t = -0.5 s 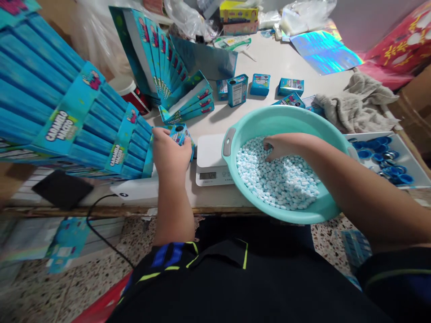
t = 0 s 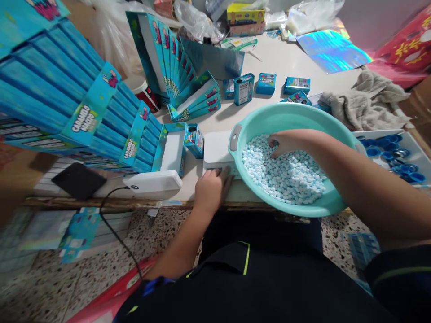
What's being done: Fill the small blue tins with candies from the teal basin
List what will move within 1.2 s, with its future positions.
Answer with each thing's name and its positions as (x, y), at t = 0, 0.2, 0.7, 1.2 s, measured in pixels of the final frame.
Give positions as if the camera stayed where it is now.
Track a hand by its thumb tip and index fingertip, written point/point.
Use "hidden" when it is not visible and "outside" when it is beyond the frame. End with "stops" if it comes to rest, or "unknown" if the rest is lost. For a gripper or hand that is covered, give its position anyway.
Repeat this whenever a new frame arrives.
left hand: (227, 176)/(225, 169) (225, 180)/(227, 174) (232, 187)/(232, 179) (176, 125)/(174, 118)

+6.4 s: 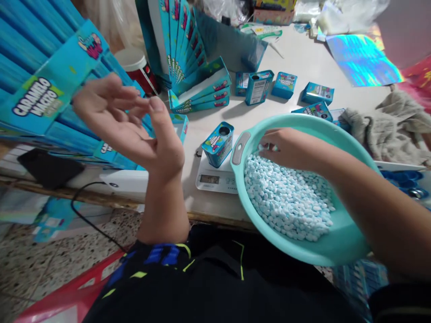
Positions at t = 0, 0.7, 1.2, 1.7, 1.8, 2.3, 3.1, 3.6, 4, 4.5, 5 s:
small blue candy tin: (218, 144) (218, 144) (218, 144) (218, 144) (218, 144) (218, 144) (218, 144) (218, 144) (218, 144) (218, 144) (232, 139)
left hand: (158, 111)/(123, 91) (183, 107)/(168, 84) (175, 104)/(158, 81) (176, 103)/(167, 85) (176, 104)/(165, 85) (158, 104)/(154, 86) (163, 103)/(165, 91) (170, 100)/(166, 90) (179, 103)/(171, 90) (194, 111)/(189, 97) (228, 146)/(243, 124)
right hand: (262, 148)/(262, 152) (226, 132)/(226, 132) (265, 194)/(258, 183) (262, 205)/(265, 213) (263, 204)/(266, 213) (268, 167)/(264, 173) (226, 128)/(221, 130) (255, 127)/(242, 135) (276, 176)/(274, 174) (269, 183)/(268, 179) (268, 183)/(265, 177)

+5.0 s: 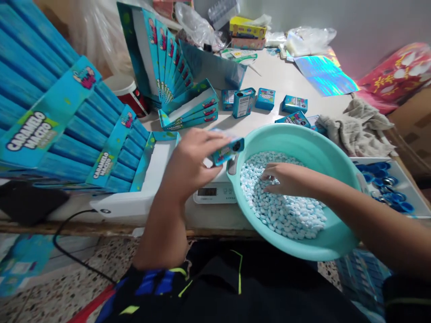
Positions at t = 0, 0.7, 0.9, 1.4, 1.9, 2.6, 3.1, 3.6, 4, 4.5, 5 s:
small blue candy tin: (226, 152) (213, 144) (216, 152) (216, 152) (216, 152) (217, 151) (195, 150) (165, 134) (169, 129) (168, 128) (159, 128)
left hand: (223, 158)/(234, 138) (215, 153)/(210, 135) (220, 164)/(212, 143) (190, 129)/(172, 105) (184, 133)/(168, 104) (226, 171)/(212, 131) (194, 156)/(200, 131) (156, 137)/(167, 126) (164, 138)/(172, 122) (164, 135)/(163, 122) (183, 140)/(173, 143)
right hand: (264, 188)/(260, 183) (263, 190)/(260, 182) (265, 194)/(260, 183) (269, 195)/(270, 193) (268, 182)/(270, 185) (270, 177)/(272, 180) (269, 178)/(271, 180) (270, 178)/(270, 182) (268, 183)/(267, 184) (267, 189)/(263, 184) (267, 190)/(261, 183)

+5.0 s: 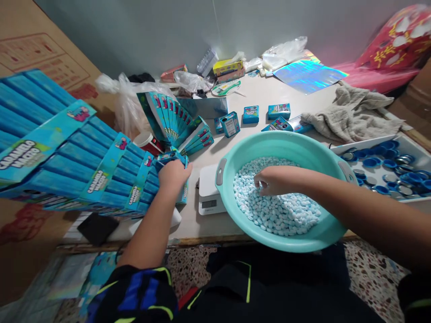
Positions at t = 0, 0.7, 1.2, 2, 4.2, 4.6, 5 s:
small blue candy tin: (278, 126) (278, 126) (278, 126) (278, 126) (249, 144) (247, 151) (255, 147)
left hand: (190, 166)/(184, 170) (189, 166)/(185, 166) (189, 164)/(184, 164) (188, 180)/(185, 188) (255, 156)/(242, 136) (252, 149)/(231, 128) (251, 147)/(237, 134)
right hand: (262, 195)/(257, 189) (259, 196)/(256, 190) (259, 195)/(256, 189) (263, 204)/(258, 193) (261, 154)/(260, 155) (244, 206)/(242, 197) unknown

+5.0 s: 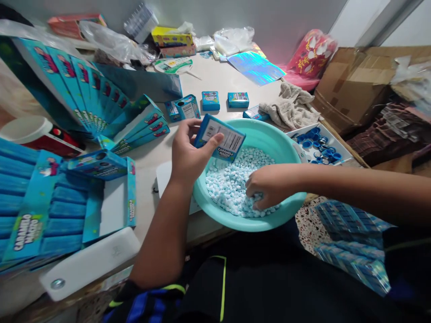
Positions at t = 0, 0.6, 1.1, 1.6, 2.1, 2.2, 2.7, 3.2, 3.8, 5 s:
small blue candy tin: (220, 138) (218, 134) (224, 144) (211, 142) (208, 144) (215, 149) (229, 158) (225, 158) (228, 160) (221, 151)
handful of blue and white candies: hidden hidden hidden (216, 188) (244, 161) (252, 151) (246, 127) (248, 137) (240, 142) hidden
left hand: (222, 137)/(203, 123) (218, 146)/(206, 123) (222, 155)/(222, 128) (215, 145)/(214, 126) (228, 155)/(209, 117) (233, 166)/(215, 126) (241, 172)/(232, 151) (241, 169)/(225, 155) (238, 164)/(233, 149) (228, 158)/(226, 140)

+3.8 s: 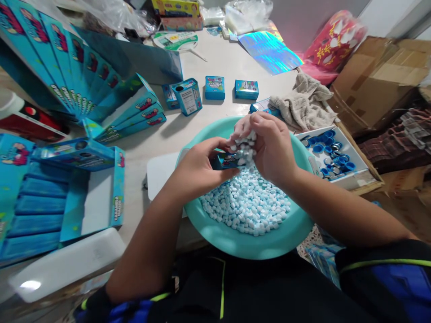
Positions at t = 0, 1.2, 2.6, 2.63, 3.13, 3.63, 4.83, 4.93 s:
small blue candy tin: (228, 161) (221, 150) (212, 140) (210, 138) (210, 138) (218, 145) (228, 161) (227, 161)
handful of blue and white candies: hidden hidden hidden hidden hidden (225, 213) (247, 146) (248, 146)
left hand: (240, 171)/(235, 151) (228, 161)/(228, 139) (222, 150)/(214, 125) (220, 148)/(210, 123) (219, 147)/(209, 123) (223, 155)/(220, 132) (232, 172)/(235, 157) (232, 172)/(239, 156)
right hand: (249, 113)/(246, 137) (236, 136)/(231, 143) (236, 134)/(231, 126) (235, 137)/(230, 132) (231, 233)/(205, 191) (240, 227)/(218, 217) (241, 120)/(242, 125) (245, 117)/(247, 126)

